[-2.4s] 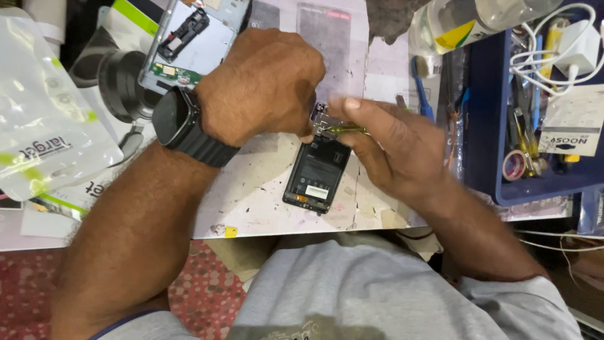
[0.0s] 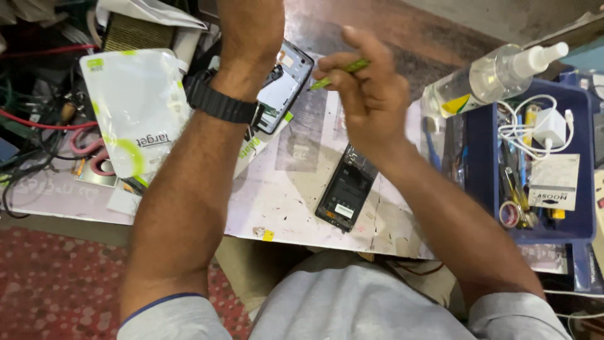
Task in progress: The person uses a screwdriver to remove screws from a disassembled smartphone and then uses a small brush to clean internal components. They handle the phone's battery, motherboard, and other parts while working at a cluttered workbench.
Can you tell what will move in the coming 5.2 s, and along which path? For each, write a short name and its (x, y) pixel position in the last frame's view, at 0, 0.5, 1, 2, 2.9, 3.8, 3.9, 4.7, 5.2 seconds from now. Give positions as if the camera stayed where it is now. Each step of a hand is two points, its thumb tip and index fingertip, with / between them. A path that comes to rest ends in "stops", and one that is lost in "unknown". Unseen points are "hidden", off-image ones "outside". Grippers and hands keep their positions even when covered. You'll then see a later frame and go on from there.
green precision screwdriver: (338, 76) (301, 71) (345, 65) (440, 102) (462, 133) (452, 124) (452, 125) (405, 151) (394, 147)
right hand: (334, 72)/(350, 33) (294, 70)/(302, 35) (343, 62)/(364, 25) (464, 95)/(482, 71) (462, 138)/(520, 111) (455, 128)/(501, 100) (456, 130)/(502, 102) (400, 155)/(424, 124) (389, 151)/(411, 124)

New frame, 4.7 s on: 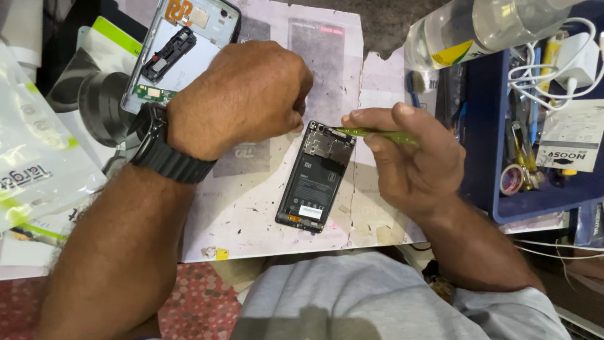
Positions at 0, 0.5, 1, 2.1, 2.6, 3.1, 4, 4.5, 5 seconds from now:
green precision screwdriver: (376, 134) (363, 125) (360, 126) (345, 120) (349, 119) (352, 121) hidden hidden hidden
left hand: (293, 121)/(292, 105) (299, 125)/(292, 104) (301, 127)/(295, 104) (306, 128)/(295, 98) (306, 127)/(298, 98) (307, 127)/(300, 98) (307, 127)/(296, 99) (314, 121)/(302, 94) (307, 122)/(297, 96)
right hand: (372, 134)/(399, 96) (359, 128)/(383, 92) (354, 129)/(376, 95) (350, 123)/(346, 85) (354, 121)/(353, 89) (353, 121)/(351, 92) (351, 123)/(354, 85) (349, 125)/(364, 91) (344, 127)/(354, 87)

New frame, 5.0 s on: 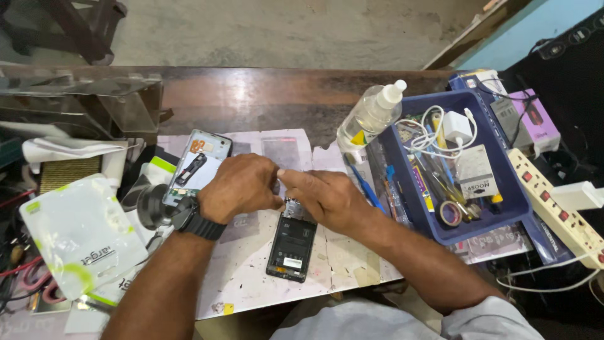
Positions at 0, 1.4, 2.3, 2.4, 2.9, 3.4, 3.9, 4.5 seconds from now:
green precision screwdriver: hidden (293, 191) (291, 185) (293, 186) (234, 171) (207, 171) (232, 164) (314, 135)
left hand: (277, 206)/(268, 192) (275, 209)/(265, 191) (275, 196)/(270, 182) (273, 186)/(266, 176) unknown
right hand: (291, 198)/(285, 174) (295, 190)/(289, 170) (299, 182)/(290, 164) (298, 182)/(291, 162) (234, 164)/(225, 144) (204, 166)/(193, 147) (234, 158)/(230, 136) (328, 123)/(335, 101)

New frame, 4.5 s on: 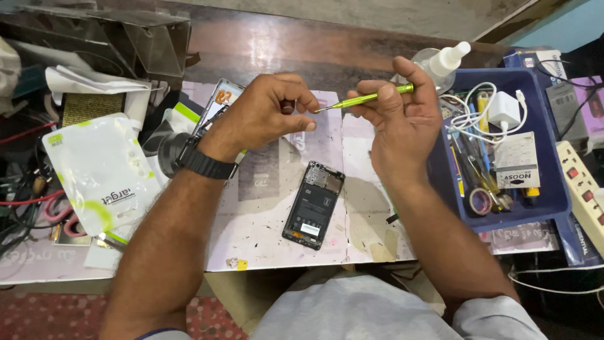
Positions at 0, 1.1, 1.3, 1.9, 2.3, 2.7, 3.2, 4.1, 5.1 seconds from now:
green precision screwdriver: (366, 97) (364, 110) (362, 112) (362, 109) (361, 111) (364, 109) (368, 157) (353, 159) (370, 170)
left hand: (314, 131)/(314, 114) (316, 125)/(309, 122) (317, 128)/(309, 123) (319, 127)/(311, 123) (318, 128)/(309, 123) (319, 138)/(315, 120) (299, 161)/(299, 145) (300, 166)/(298, 154) (303, 171)/(299, 157)
right hand: (387, 85)/(397, 60) (358, 111)/(391, 75) (357, 112)/(388, 77) (359, 110)/(387, 75) (357, 111)/(385, 77) (358, 110)/(387, 73) (366, 157)/(387, 124) (356, 163)/(368, 132) (372, 172)/(385, 147)

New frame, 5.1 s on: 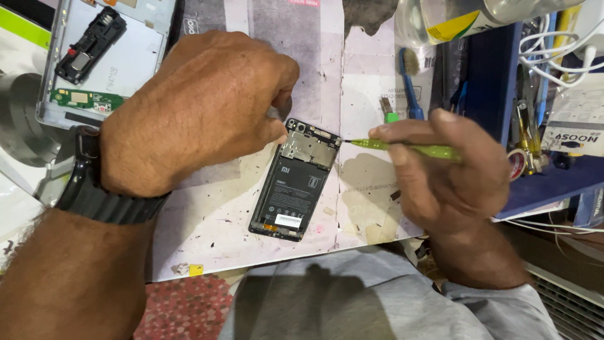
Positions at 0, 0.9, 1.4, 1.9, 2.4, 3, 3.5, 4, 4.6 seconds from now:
green precision screwdriver: (402, 147) (415, 145) (418, 141) (412, 146) (403, 146) (397, 151) (405, 138) (407, 135) (419, 169)
left hand: (280, 125)/(274, 100) (272, 127)/(275, 97) (284, 160)/(292, 112) (282, 158)/(286, 111) (280, 144)/(276, 103) (268, 123)/(276, 106) (269, 117)/(273, 106) (264, 109)/(274, 117) (262, 104)/(274, 105)
right hand: (400, 143)/(447, 118) (419, 142)/(468, 108) (422, 142)/(470, 102) (416, 144)/(464, 109) (410, 143)/(454, 109) (405, 143)/(448, 106) (410, 138)/(465, 99) (412, 134)/(467, 95) (432, 160)/(492, 119)

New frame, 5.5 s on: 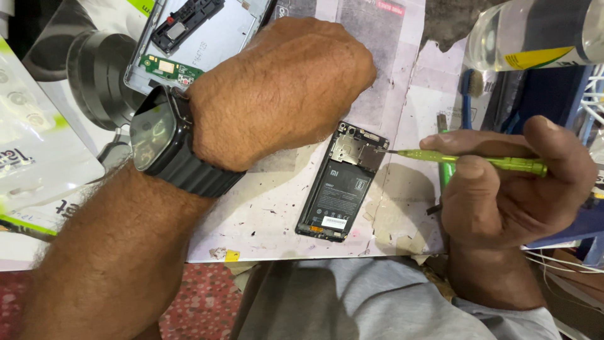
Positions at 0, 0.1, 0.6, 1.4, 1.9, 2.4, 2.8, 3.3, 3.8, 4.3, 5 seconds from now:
green precision screwdriver: (467, 160) (470, 161) (475, 170) (471, 188) (480, 176) (481, 163) (483, 168) (474, 168) (469, 168) (462, 167) (479, 171)
left hand: (329, 88)/(333, 89) (328, 88)/(333, 90) (323, 89)/(332, 90) (324, 93)/(328, 98) (328, 96)/(330, 99) (320, 105)/(327, 97) (316, 104)/(327, 99) (314, 99)/(325, 98) (309, 98)/(323, 100) (312, 98)/(322, 96) (316, 103)/(330, 94)
right hand: (477, 160)/(546, 129) (482, 164)/(553, 131) (488, 173)/(558, 138) (524, 182)/(466, 174) (480, 187)/(569, 145) (488, 168)/(561, 134) (492, 170)/(572, 135) (484, 169)/(549, 141) (477, 169)/(544, 142) (471, 169)/(536, 136) (484, 167)/(561, 140)

